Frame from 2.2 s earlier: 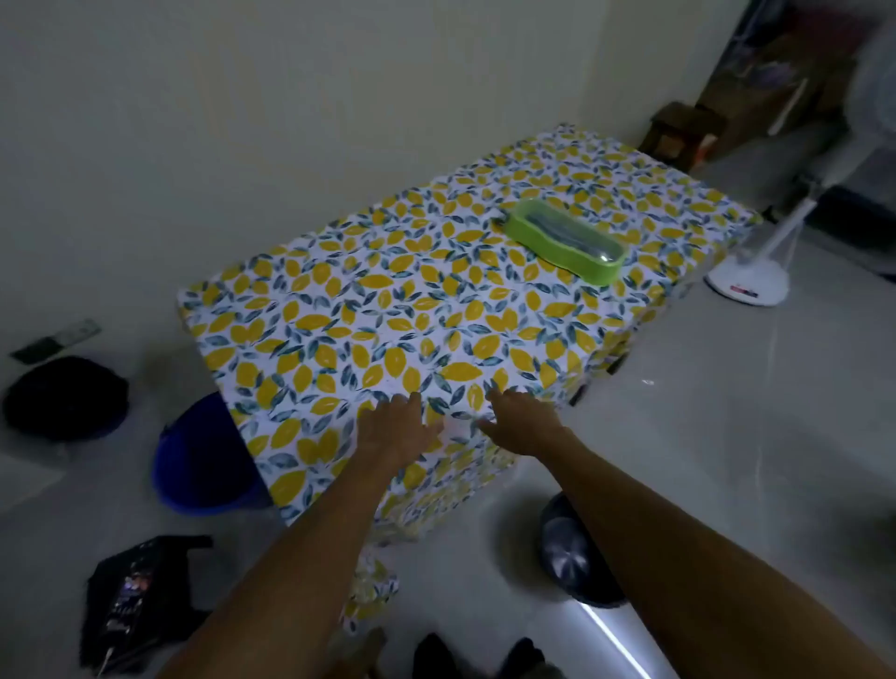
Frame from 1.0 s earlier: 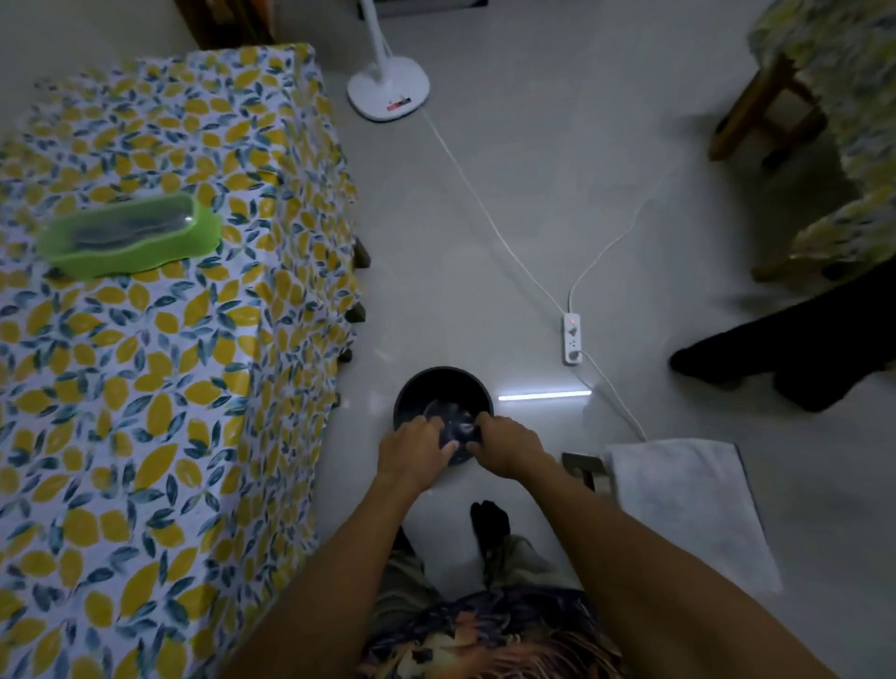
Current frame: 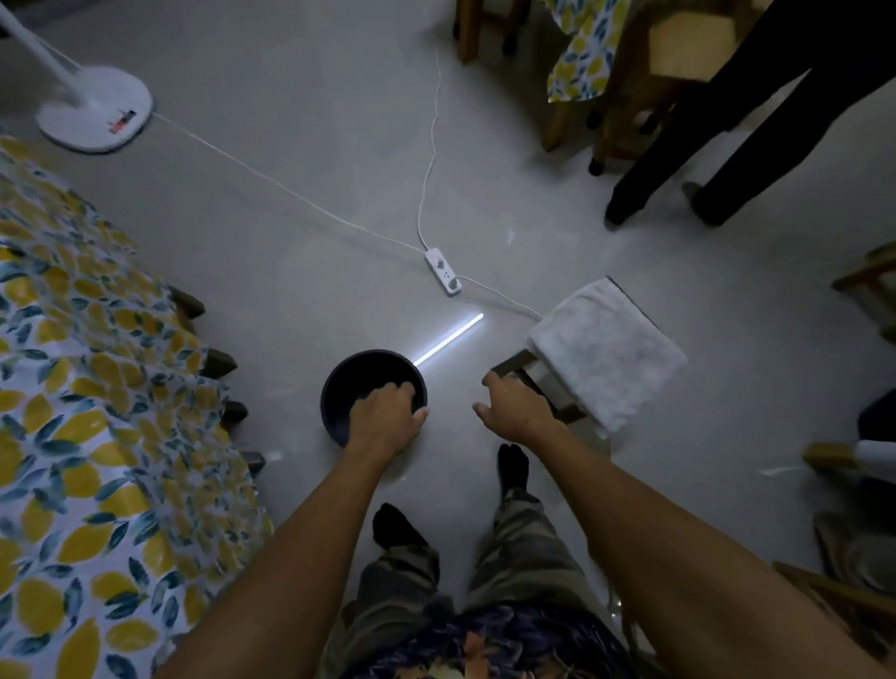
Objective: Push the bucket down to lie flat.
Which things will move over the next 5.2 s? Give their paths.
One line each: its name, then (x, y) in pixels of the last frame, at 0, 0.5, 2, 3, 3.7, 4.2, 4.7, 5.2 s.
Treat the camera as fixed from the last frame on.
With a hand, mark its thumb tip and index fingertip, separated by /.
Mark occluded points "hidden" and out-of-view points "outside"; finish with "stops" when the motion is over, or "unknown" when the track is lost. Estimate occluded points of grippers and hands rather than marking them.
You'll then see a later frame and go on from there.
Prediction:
black plastic bucket: (372, 399) (372, 399) (372, 399) (372, 399) (372, 399) (372, 399) (367, 403) (420, 407)
white towel: (608, 351) (608, 351) (608, 351) (642, 457) (542, 505) (480, 436) (467, 421) (479, 423)
left hand: (426, 405)/(409, 394) (450, 421)/(435, 416) (505, 400)/(489, 386) (539, 404)/(523, 389) (461, 437)/(445, 426) (437, 421)/(419, 407) (417, 412)/(410, 401) (410, 407)/(400, 400)
right hand: (475, 401)/(488, 381) (464, 419)/(468, 404) (527, 386)/(531, 366) (581, 381)/(585, 377) (493, 406)/(495, 400) (465, 396)/(469, 394) (460, 392)/(462, 394) (470, 380)/(472, 381)

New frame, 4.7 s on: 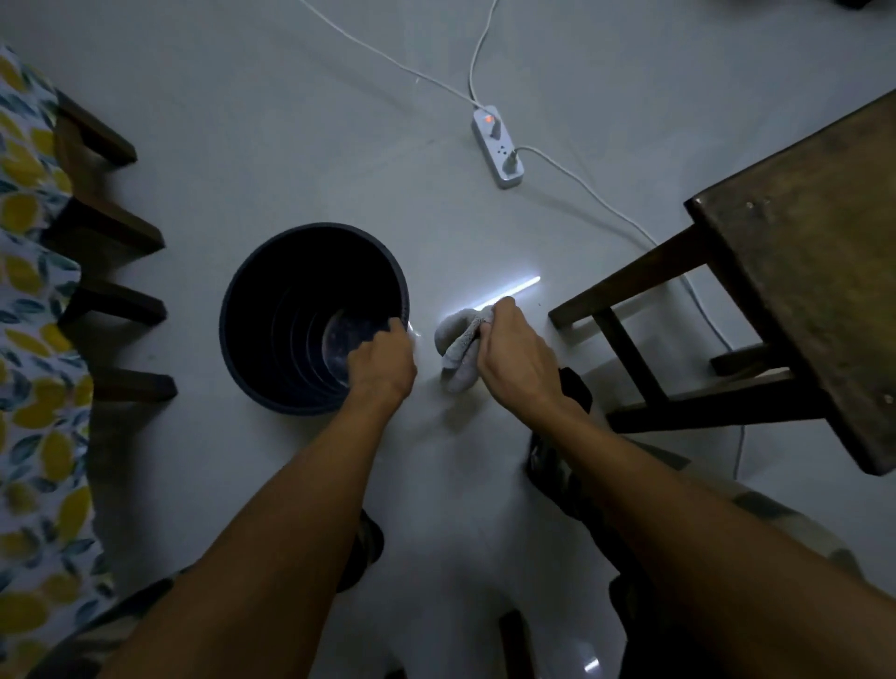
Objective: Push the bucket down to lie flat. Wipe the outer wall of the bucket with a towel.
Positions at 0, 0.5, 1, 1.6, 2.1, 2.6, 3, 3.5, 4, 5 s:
black plastic bucket: (315, 319) (410, 344) (411, 361) (403, 375) (395, 377) (389, 377) (397, 375) (397, 374) (389, 376) (403, 372)
white towel: (463, 347) (486, 317) (475, 333) (426, 354) (436, 345) (440, 335) (449, 341) (441, 335) (428, 342) (437, 328)
left hand: (396, 348)/(390, 326) (378, 333)/(364, 318) (362, 368)/(340, 353) (388, 389)/(346, 294) (397, 415)/(361, 316) (398, 416)/(359, 315) (400, 412)/(356, 313) (399, 405)/(356, 306) (403, 411)/(357, 315) (404, 401)/(361, 305)
right hand: (486, 318)/(490, 323) (513, 279)/(516, 286) (493, 306)/(499, 310) (437, 342)/(446, 341) (389, 386)/(396, 374) (393, 315)/(407, 289) (420, 368)/(435, 334) (402, 289)/(406, 305) (386, 369)/(390, 333) (400, 300)/(400, 300)

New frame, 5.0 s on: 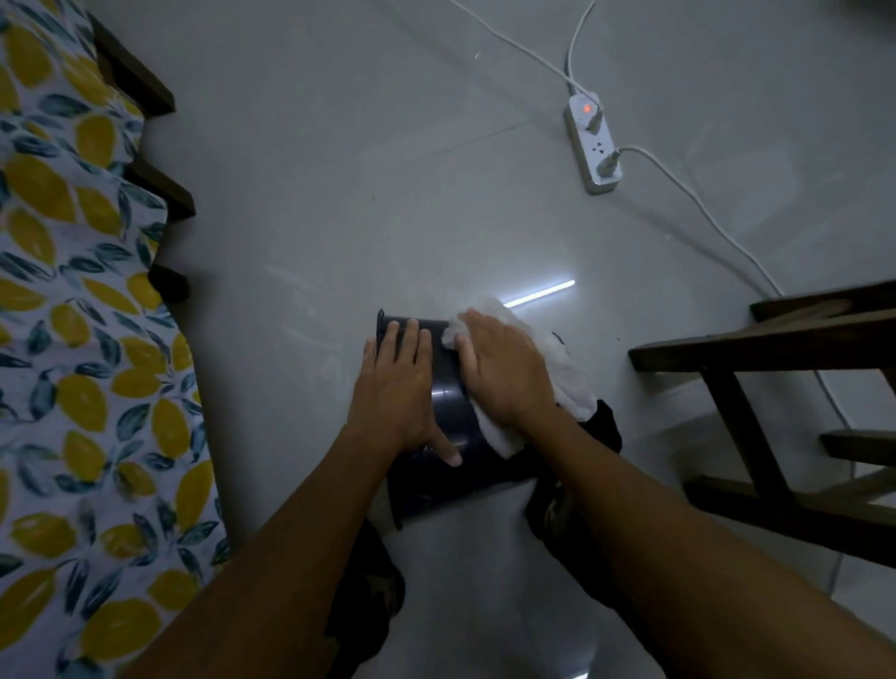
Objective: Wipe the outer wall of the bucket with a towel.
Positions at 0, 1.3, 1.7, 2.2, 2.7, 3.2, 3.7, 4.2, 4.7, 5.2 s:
black plastic bucket: (462, 414) (449, 380) (457, 418) (436, 431) (448, 418) (438, 429) (445, 423) (449, 423) (445, 418) (459, 411)
white towel: (521, 375) (551, 379) (525, 362) (502, 374) (511, 355) (504, 395) (504, 350) (521, 406) (507, 379) (537, 369)
left hand: (465, 460)/(422, 327) (443, 408)/(417, 357) (461, 456)/(393, 323) (462, 480)/(397, 355) (463, 471)/(396, 346) (464, 471)/(396, 358) (470, 479)/(399, 353) (471, 473)/(400, 353) (463, 464)/(400, 337) (462, 459)/(410, 332)
right hand: (474, 328)/(468, 324) (575, 341)/(569, 347) (497, 389)/(492, 359) (438, 379)/(441, 345) (473, 302)/(479, 316) (452, 441)/(459, 399) (445, 313)/(461, 326) (472, 465)/(479, 417) (450, 344)/(445, 329) (562, 305)/(566, 300)

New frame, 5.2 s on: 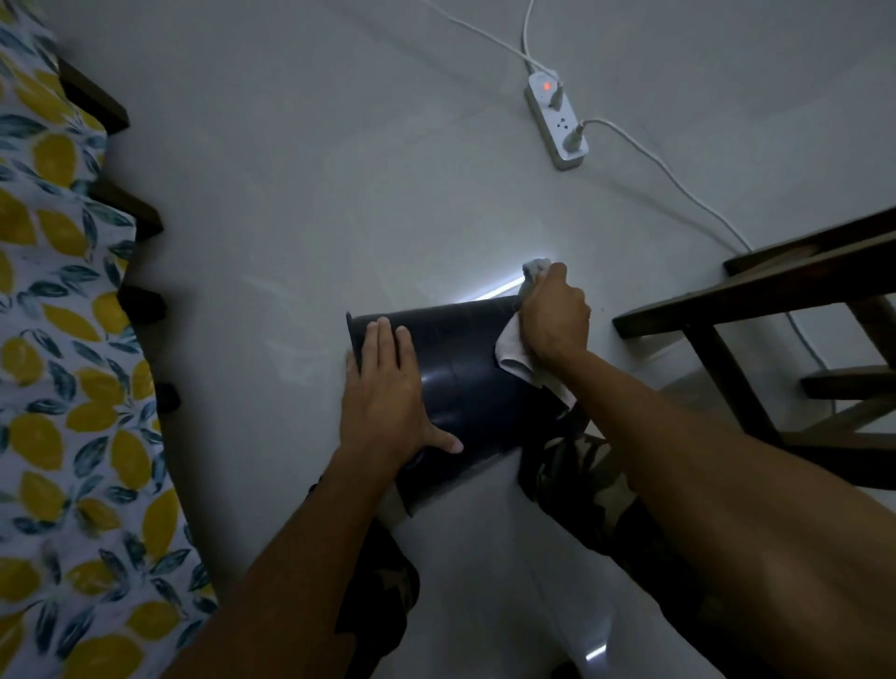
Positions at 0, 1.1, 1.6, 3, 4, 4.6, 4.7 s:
black plastic bucket: (455, 393) (454, 422) (432, 421) (431, 425) (429, 427) (425, 432) (425, 433)
white towel: (526, 344) (518, 361) (492, 373) (479, 370) (459, 345) (475, 395) (474, 389)
left hand: (464, 440)/(398, 321) (451, 430)/(388, 326) (449, 446)/(357, 341) (450, 444)/(360, 352) (449, 455)/(359, 368) (449, 449)/(355, 362) (447, 447)/(356, 362)
right hand: (544, 279)/(548, 274) (491, 404)/(494, 353) (458, 422)/(456, 377) (441, 416)/(440, 381) (376, 339)/(392, 350) (447, 439)/(443, 396) (440, 409)/(436, 369)

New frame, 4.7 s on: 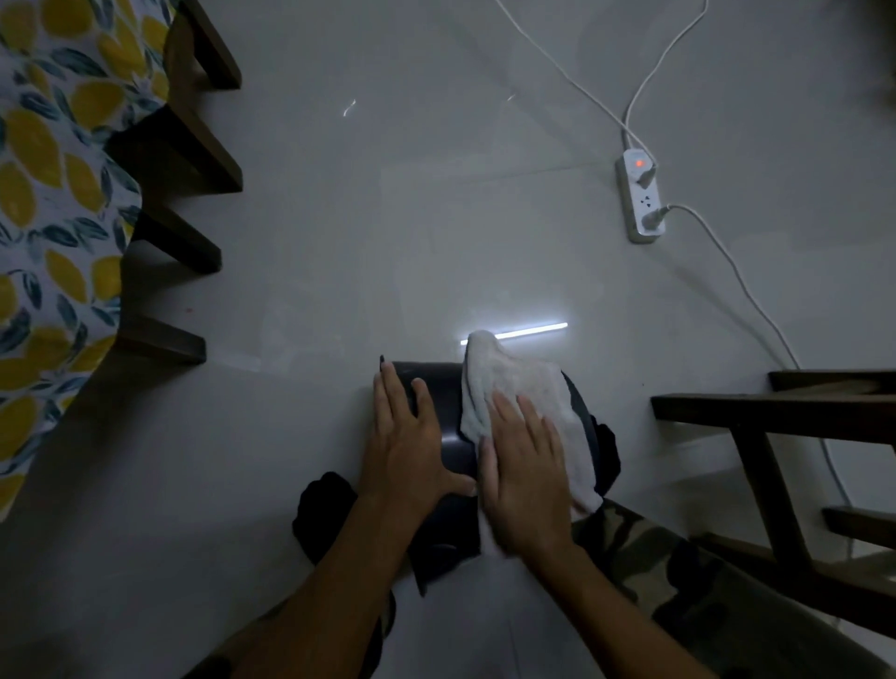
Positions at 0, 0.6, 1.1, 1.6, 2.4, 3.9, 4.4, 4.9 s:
black plastic bucket: (469, 462) (475, 468) (474, 470) (478, 461) (478, 412) (469, 417) (457, 397) (449, 371)
white towel: (528, 431) (523, 383) (544, 426) (548, 426) (523, 415) (508, 415) (562, 437) (608, 457)
left hand: (488, 483)/(415, 371) (490, 479)/(418, 374) (495, 480)/(415, 372) (499, 466)/(427, 363) (501, 444)/(452, 346) (489, 485)/(430, 370) (472, 478)/(440, 354) (468, 448)/(518, 372)
right hand: (489, 442)/(493, 400) (467, 349)/(480, 356) (506, 412)/(510, 389) (513, 427)/(523, 396) (497, 437)/(502, 402) (468, 453)/(466, 408) (617, 434)/(585, 448) (662, 434)/(637, 455)

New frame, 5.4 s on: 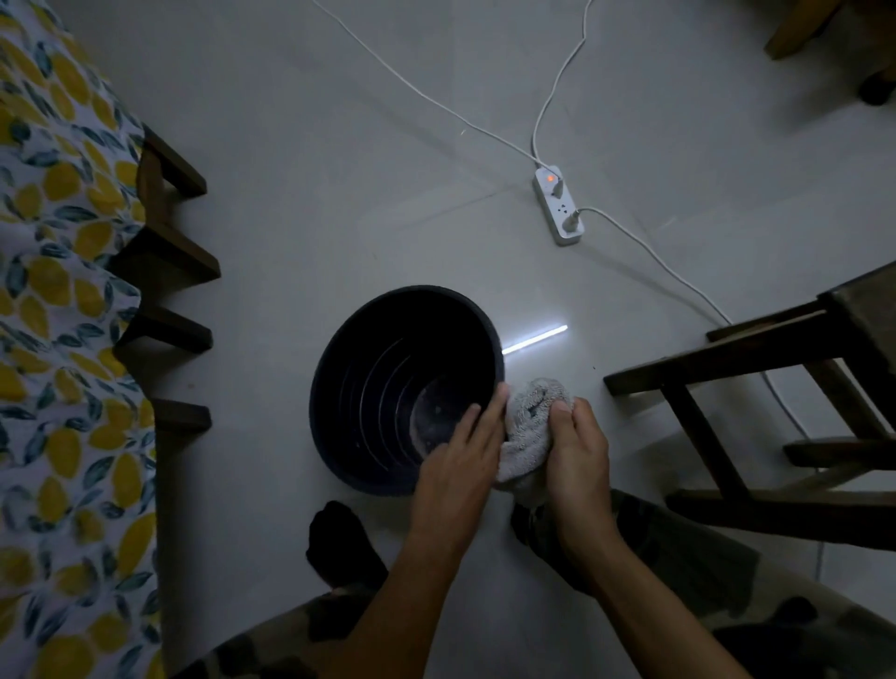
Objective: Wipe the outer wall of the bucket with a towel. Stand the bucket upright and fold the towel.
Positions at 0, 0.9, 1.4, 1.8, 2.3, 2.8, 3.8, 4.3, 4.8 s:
white towel: (529, 431) (563, 481) hidden hidden hidden hidden hidden hidden outside
left hand: (468, 455)/(498, 400) (485, 388)/(488, 377) unknown
right hand: (557, 404)/(538, 418) (564, 465)/(547, 435) unknown

